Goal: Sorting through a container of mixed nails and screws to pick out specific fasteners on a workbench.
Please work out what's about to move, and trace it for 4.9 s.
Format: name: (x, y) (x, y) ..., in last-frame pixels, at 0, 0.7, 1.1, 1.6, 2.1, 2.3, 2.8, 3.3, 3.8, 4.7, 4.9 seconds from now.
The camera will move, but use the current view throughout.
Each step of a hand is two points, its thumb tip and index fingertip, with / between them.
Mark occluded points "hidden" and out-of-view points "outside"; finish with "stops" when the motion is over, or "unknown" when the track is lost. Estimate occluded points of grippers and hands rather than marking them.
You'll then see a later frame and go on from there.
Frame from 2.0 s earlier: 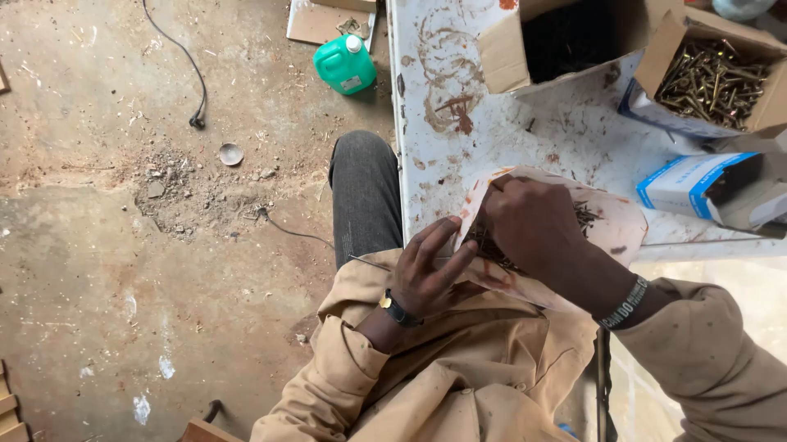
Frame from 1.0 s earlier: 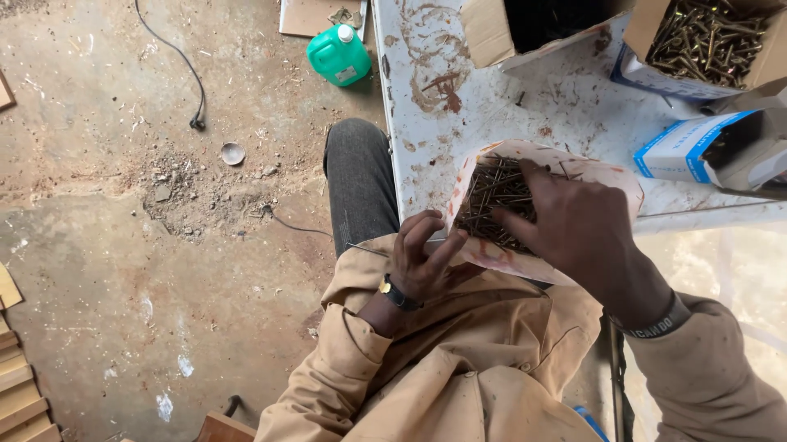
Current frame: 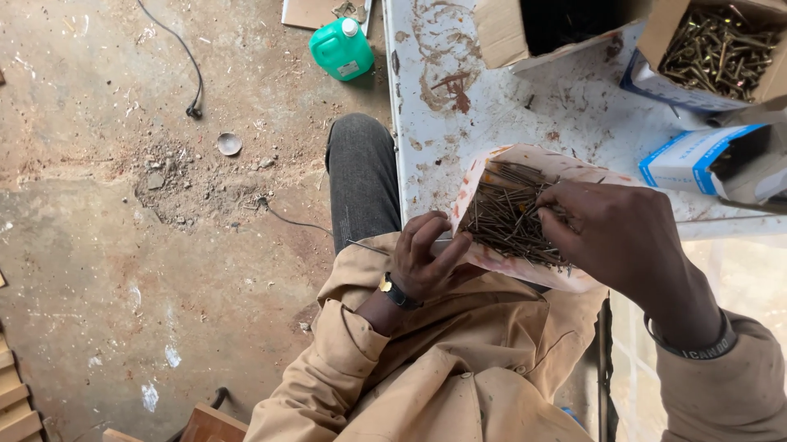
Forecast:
pinkish-white plastic tub of nails: (545, 216) (542, 215) (539, 214) (541, 215) (541, 215) (541, 214) (529, 200) (554, 220) (544, 244) (539, 240) (542, 238)
left hand: (461, 254)/(465, 234) (454, 239)/(465, 235) (457, 242)/(464, 235) (471, 272)/(467, 237) (454, 246)/(468, 234) (455, 244)/(471, 234) (479, 269)/(468, 264) (570, 246)/(607, 231) (510, 257)/(519, 262) (493, 280)/(489, 292) (498, 287)/(496, 296)
right hand: (550, 206)/(546, 199) (544, 199)/(519, 191) (525, 208)/(531, 208) (512, 208)/(525, 201) (551, 229)/(553, 227) (630, 227)/(600, 206) (631, 277)/(634, 262) (596, 261)/(619, 232) (616, 259)/(619, 238) (611, 251)/(613, 231) (609, 249)/(612, 230)

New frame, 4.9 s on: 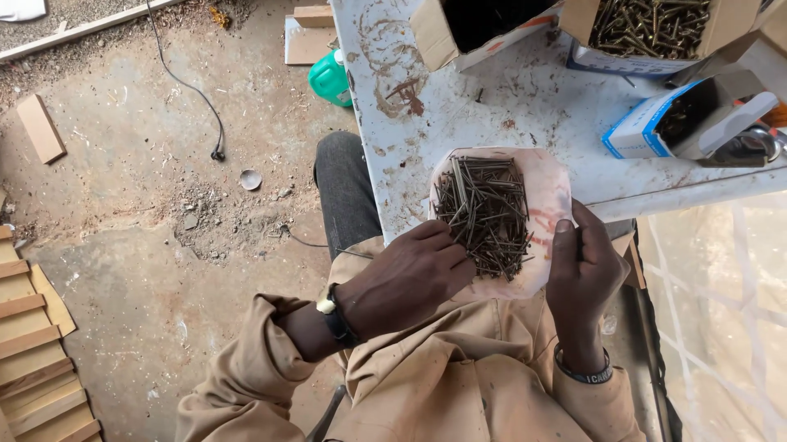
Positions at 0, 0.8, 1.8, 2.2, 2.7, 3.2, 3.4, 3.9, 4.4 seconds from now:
pinkish-white plastic tub of nails: (499, 221) (493, 223) (473, 217) (475, 223) (470, 224) (470, 224) (470, 224) (472, 232) (464, 227)
left hand: (452, 271)/(452, 280) (461, 283)/(449, 290) (489, 243)/(486, 244) (460, 217)/(465, 205) (502, 347)/(515, 341) (439, 286)/(397, 251) (422, 271)/(382, 220) (390, 247)/(388, 205) (390, 223)/(398, 175)
right hand: (568, 223)/(569, 204) (560, 236)/(564, 213) (534, 237)/(543, 213) (539, 240)/(545, 215) (561, 298)/(520, 303) (532, 300)/(512, 319) (492, 286)/(483, 269) (479, 246)/(470, 246) (488, 211)/(477, 194)

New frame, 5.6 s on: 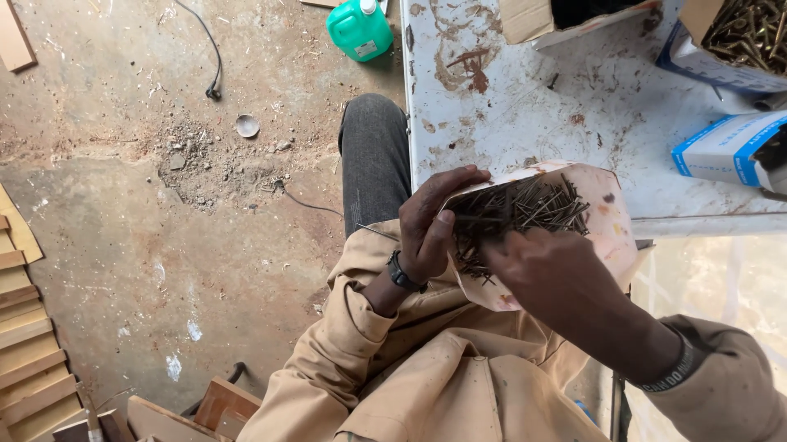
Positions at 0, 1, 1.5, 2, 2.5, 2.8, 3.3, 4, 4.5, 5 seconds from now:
pinkish-white plastic tub of nails: (541, 233) (536, 229) (542, 228) (545, 231) (542, 232) (545, 229) (546, 227) (548, 230) (539, 224) (532, 212)
left hand: (441, 211)/(472, 167) (450, 212)/(480, 175) (450, 209)/(480, 175) (454, 213)/(487, 179) (459, 215)/(490, 180) (459, 213)/(491, 176) (467, 210)/(497, 175) (455, 214)/(489, 178) (445, 214)/(474, 177) (447, 234)/(440, 190)
right hand: (519, 284)/(508, 260) (548, 202)/(524, 188) (565, 271)/(578, 289) (543, 247)/(535, 247) (566, 213)/(558, 223) (533, 243)/(545, 259) (680, 178)/(575, 163) outside (625, 250)/(622, 249) (589, 245)/(616, 243)

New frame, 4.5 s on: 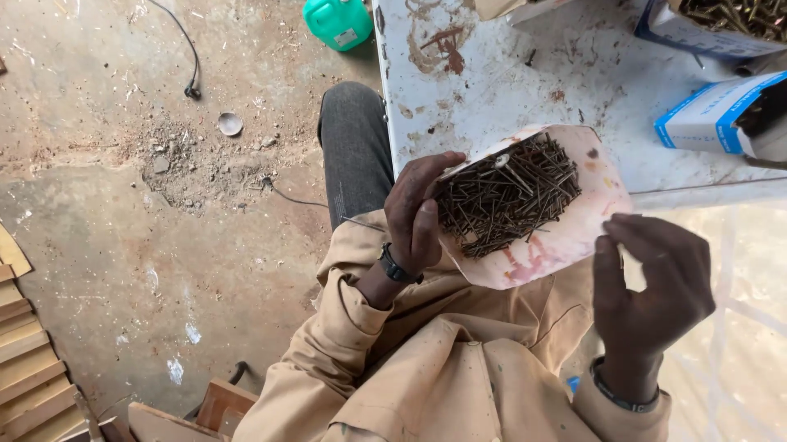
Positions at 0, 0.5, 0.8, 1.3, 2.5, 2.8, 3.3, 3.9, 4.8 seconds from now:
pinkish-white plastic tub of nails: (526, 204) (519, 191) (545, 199) (529, 180) (532, 168) (535, 172) stops
small blue and white cardboard box: (723, 118) (723, 118) (723, 118) (723, 118) (723, 118) (723, 118) (764, 128) (573, 352) (563, 332)
left hand: (426, 199)/(455, 159) (432, 220)/(420, 174) (460, 275)/(447, 224) (462, 181)/(474, 113) (450, 168)/(461, 112) (455, 161)/(465, 112) (499, 284)/(483, 233) (572, 293)/(613, 329) (562, 296)/(569, 327)
right hand: (614, 224)/(612, 224) (578, 221)/(606, 218) (623, 145)/(621, 138) (565, 115)/(558, 112) (539, 166)/(525, 135) (737, 139)/outside outside (678, 410)/(663, 357) (602, 385)/(592, 344)

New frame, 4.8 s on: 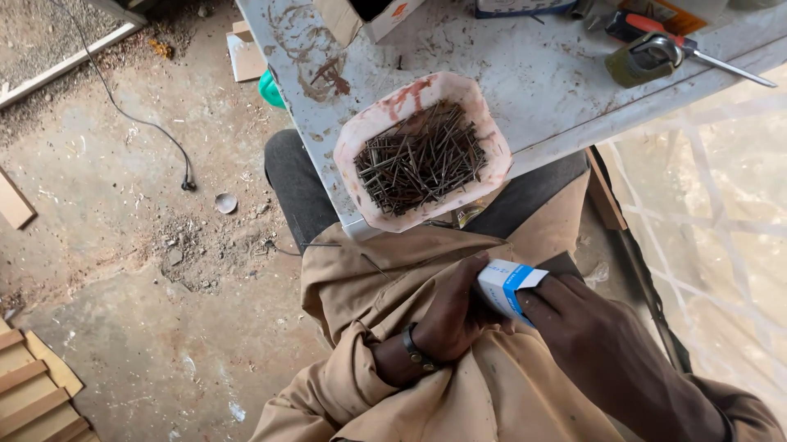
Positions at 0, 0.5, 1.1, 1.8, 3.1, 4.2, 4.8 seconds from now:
small blue and white cardboard box: (513, 290) (508, 289) (490, 283) (490, 284) (511, 283) (506, 265) (506, 265)
left hand: (487, 254)/(502, 279) (486, 255)/(496, 272) (469, 244)/(493, 262) (468, 242)/(491, 261) (492, 239)/(506, 259) (486, 235)/(493, 268) (486, 238)/(493, 271)
right hand: (527, 318)/(502, 282) (534, 311)/(524, 319) (544, 319)/(505, 300) (537, 316)/(512, 312) (540, 317)/(521, 307) (488, 287)/(514, 285) (486, 287)/(515, 289)

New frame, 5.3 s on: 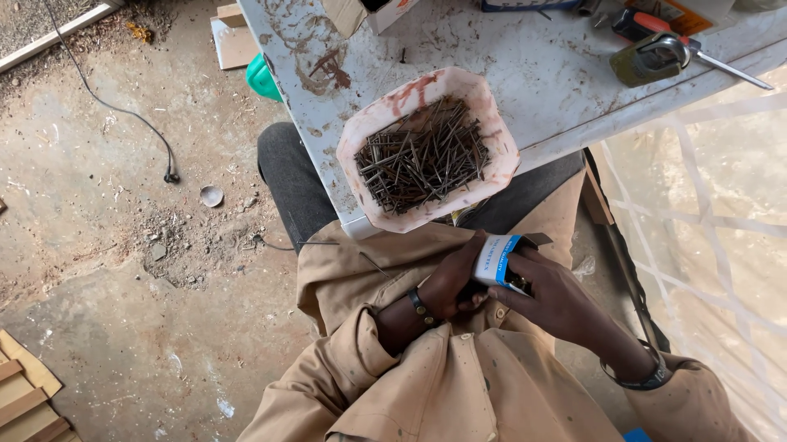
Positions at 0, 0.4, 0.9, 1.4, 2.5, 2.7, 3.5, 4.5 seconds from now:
bunch of brass fasteners: hidden hidden (527, 280) (527, 283) (548, 289) (548, 292) (550, 286) (436, 157)
left hand: (483, 235)/(492, 266) (484, 236)/(493, 268) (484, 234)/(496, 267) (484, 234)/(495, 265) (483, 231)/(498, 271) (483, 231)/(504, 270) (482, 230)/(514, 258) (471, 227)/(484, 270)
right hand: (489, 289)/(511, 283) (487, 292)/(516, 287) (489, 294)/(511, 288) (512, 254)/(502, 286) (538, 274)/(510, 271) (535, 273)/(504, 259) (538, 264)/(503, 257) (530, 134)/(469, 120)

